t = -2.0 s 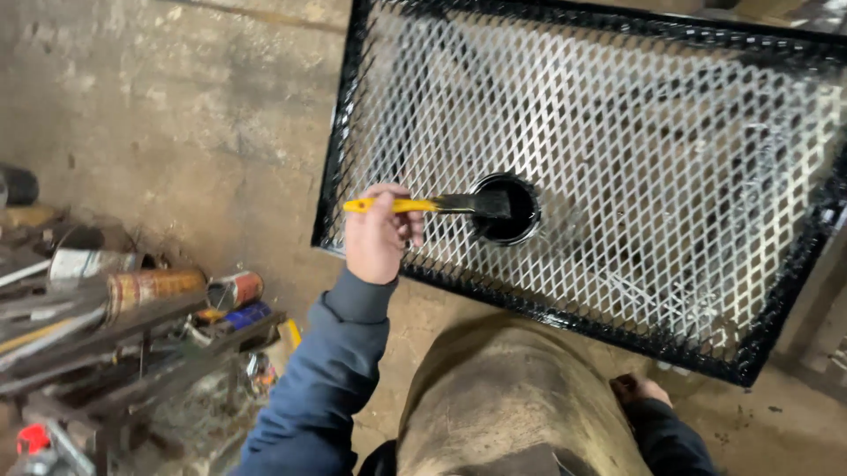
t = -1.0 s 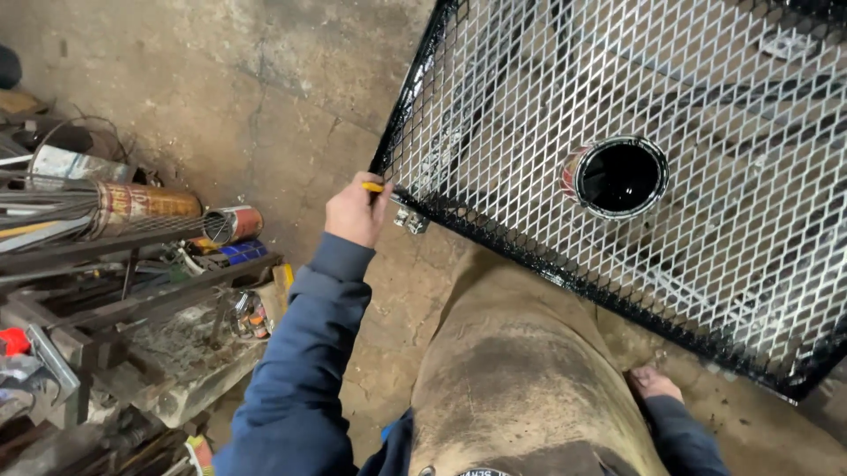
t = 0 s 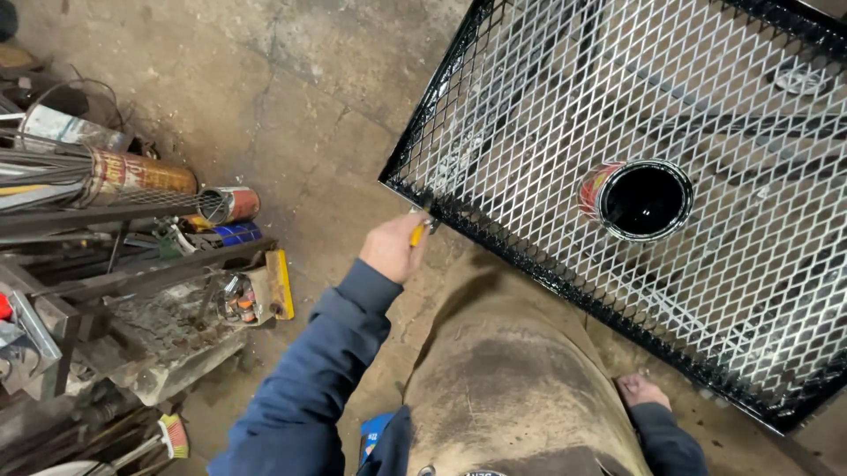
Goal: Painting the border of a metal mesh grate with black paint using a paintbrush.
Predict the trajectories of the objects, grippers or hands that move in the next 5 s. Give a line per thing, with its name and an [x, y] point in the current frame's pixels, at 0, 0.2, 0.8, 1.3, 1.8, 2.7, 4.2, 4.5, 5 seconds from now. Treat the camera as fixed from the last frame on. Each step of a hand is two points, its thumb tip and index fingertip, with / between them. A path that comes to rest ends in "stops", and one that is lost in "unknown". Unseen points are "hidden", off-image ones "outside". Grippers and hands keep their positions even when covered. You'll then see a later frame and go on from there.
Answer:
yellow-handled paintbrush: [423, 227] [387, 196] [389, 202] [404, 205] [406, 211] [423, 220] [408, 210] [388, 204] [437, 262]
left hand: [416, 225]/[415, 213] [393, 204]/[392, 192] [392, 203]/[390, 192] [408, 211]/[406, 197] [410, 215]/[407, 201] [419, 231]/[419, 215] [402, 234]/[411, 205] [399, 239]/[401, 213] [429, 277]/[434, 259]

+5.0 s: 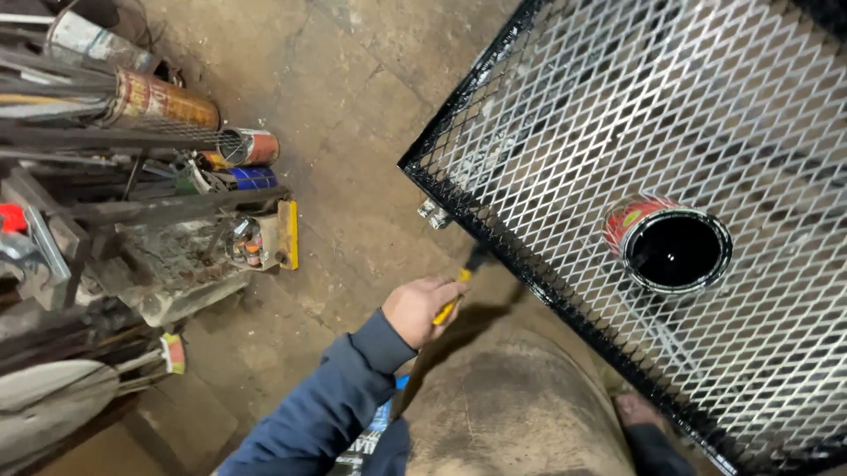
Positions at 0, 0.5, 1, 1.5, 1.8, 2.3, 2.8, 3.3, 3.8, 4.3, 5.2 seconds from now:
yellow-handled paintbrush: [461, 282] [362, 142] [376, 118] [395, 95] [381, 151] [446, 252] [458, 265] [477, 285] [494, 312] [506, 319] [507, 289]
left hand: [449, 296]/[457, 278] [348, 127]/[356, 133] [366, 94]/[373, 100] [387, 84]/[388, 99] [370, 143]/[378, 147] [427, 257]/[432, 247] [444, 269]/[447, 260] [469, 287]/[472, 278] [494, 314]/[496, 303] [507, 324]/[511, 312] [505, 288]/[507, 272]

